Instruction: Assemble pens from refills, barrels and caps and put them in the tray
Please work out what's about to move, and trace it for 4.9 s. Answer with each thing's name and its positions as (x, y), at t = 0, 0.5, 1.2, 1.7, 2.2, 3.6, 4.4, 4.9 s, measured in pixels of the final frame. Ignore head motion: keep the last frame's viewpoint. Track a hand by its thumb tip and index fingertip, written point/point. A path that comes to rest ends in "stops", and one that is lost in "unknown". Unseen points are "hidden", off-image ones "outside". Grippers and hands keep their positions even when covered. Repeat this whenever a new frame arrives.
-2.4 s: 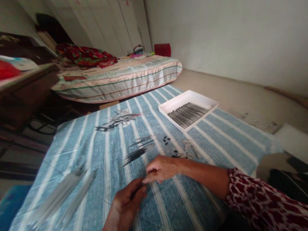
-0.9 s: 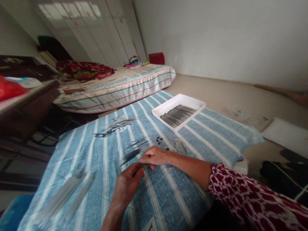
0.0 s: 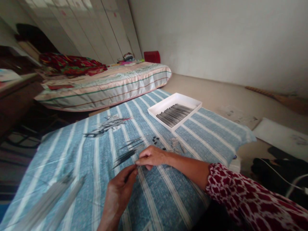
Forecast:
translucent grey pen barrel: (131, 171) (132, 173) (128, 172) (127, 185) (124, 180) (120, 179) (126, 179) (126, 179)
clear pen cap: hidden hidden hidden hidden hidden (152, 163) (146, 172) (143, 173)
left hand: (137, 171)/(138, 166) (136, 175)/(137, 174) (129, 177)/(129, 178) (127, 175)/(128, 175) (124, 177)/(119, 179) (123, 177)/(117, 180) (123, 177)/(117, 181) (124, 175)/(121, 178)
right hand: (136, 166)/(146, 168) (137, 164)/(148, 166) (148, 144)/(155, 148) (141, 171)/(138, 166) (162, 157)/(166, 157) (152, 167)/(154, 162) (143, 178)/(147, 172) (141, 178)/(145, 174)

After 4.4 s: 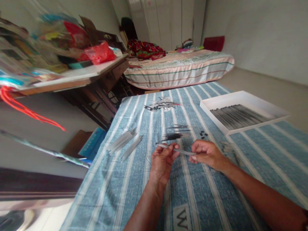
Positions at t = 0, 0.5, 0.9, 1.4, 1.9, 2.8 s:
translucent grey pen barrel: (175, 150) (175, 150) (174, 151) (177, 148) (201, 122) (226, 115)
clear pen cap: (193, 154) (189, 154) (186, 154) (185, 152) hidden hidden
left hand: (174, 147)/(169, 147) (174, 146)/(171, 147) (175, 147)/(171, 149) (178, 146)/(176, 147) (181, 148)/(179, 149) (189, 151)/(185, 152)
right hand: (191, 158)/(194, 155) (188, 157)/(190, 155) (188, 157)/(190, 157) (186, 155)/(189, 157) (209, 128)/(208, 130) (227, 116)/(226, 119)

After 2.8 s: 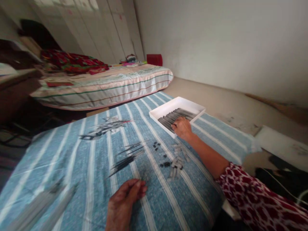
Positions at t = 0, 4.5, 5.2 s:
left hand: (143, 182)/(141, 183) (143, 178)/(142, 179) (126, 180)/(123, 178)
right hand: (173, 125)/(174, 128) (240, 222)/(243, 227) (143, 163)/(146, 149)

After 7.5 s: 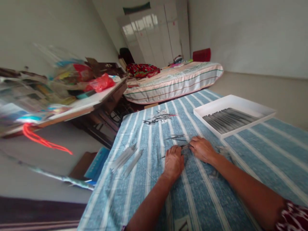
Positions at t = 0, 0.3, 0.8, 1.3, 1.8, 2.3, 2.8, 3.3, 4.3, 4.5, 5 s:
translucent grey pen barrel: (134, 163) (134, 163) (134, 163) (134, 163) (140, 159) (146, 156) (162, 176) (163, 177) (161, 182) stops
bunch of black pen refills: (183, 147) (184, 147) (184, 147) (182, 150) (175, 151) stops
single black pen refill: hidden hidden hidden hidden hidden hidden hidden hidden (176, 159) (176, 159) (179, 169)
left hand: (182, 156)/(182, 149) (183, 154)/(181, 139) (187, 153)/(182, 145) (179, 152)/(174, 149) (136, 164)/(138, 165) (145, 158)/(146, 160) (169, 162)/(169, 156) (170, 163)/(170, 157) (172, 166)/(172, 162) (172, 166)/(172, 162) (170, 168)/(172, 164)
right hand: (190, 147)/(192, 149) (192, 142)/(190, 144) (196, 140)/(194, 140) (199, 140)/(198, 139) (201, 137)/(199, 137) (201, 137)/(199, 139) (200, 140)/(200, 144) (198, 141)/(197, 143) (194, 152)/(193, 154) (196, 155)/(193, 155) (199, 160)/(197, 161)

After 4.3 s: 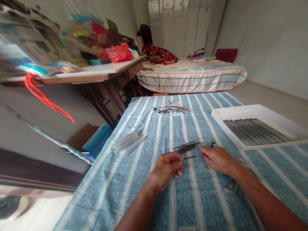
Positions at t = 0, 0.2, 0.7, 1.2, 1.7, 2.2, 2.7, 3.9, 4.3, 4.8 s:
translucent grey pen barrel: (170, 179) (169, 177) (168, 177) hidden hidden hidden hidden (189, 165) stops
single black pen refill: (190, 157) (188, 157) (190, 170) (193, 159) (192, 160) (190, 164) hidden hidden hidden hidden
small black pen tip: hidden hidden hidden hidden hidden hidden hidden (200, 153) (197, 159) (194, 162)
left hand: (184, 164)/(183, 159) (183, 164)/(183, 159) (180, 166)/(181, 162) (179, 167)/(182, 163) (180, 168)/(184, 165) (183, 173)/(187, 170) (184, 161)/(186, 152) (192, 169)/(193, 162) (192, 170)/(194, 164) (193, 170)/(195, 164)
right hand: (206, 155)/(203, 156) (207, 158)/(203, 157) (211, 164)/(207, 165) (211, 156)/(209, 156) (211, 155)/(209, 156) (205, 156)/(204, 160) (215, 146)/(210, 145) (201, 152)/(199, 153) (198, 158)/(197, 158) (198, 161)/(196, 161)

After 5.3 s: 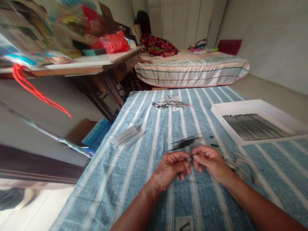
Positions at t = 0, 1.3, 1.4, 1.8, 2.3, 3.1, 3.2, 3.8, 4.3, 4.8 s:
translucent grey pen barrel: (188, 160) (189, 166) (189, 166) (189, 166) (189, 166) (189, 167) (190, 167) (189, 162) (189, 163) (176, 153)
small black pen tip: (192, 157) (191, 164) (191, 164) (192, 164) (191, 165) (192, 165) (192, 165) hidden hidden hidden
left hand: (191, 164)/(192, 160) (190, 170)/(191, 168) (190, 172)/(192, 169) (190, 171)/(192, 168) (191, 171)/(192, 169) (192, 173)/(193, 170) (192, 174)/(192, 170) (186, 169)/(185, 175) (186, 169)/(184, 172) (181, 154)/(176, 156)
right hand: (194, 156)/(193, 156) (192, 163)/(195, 169) (192, 162)/(199, 172) (192, 161)/(199, 172) (191, 162)/(197, 170) (192, 164)/(194, 167) (192, 164)/(197, 170) (193, 156)/(200, 163) (193, 157)/(200, 163) (222, 182)/(225, 181)

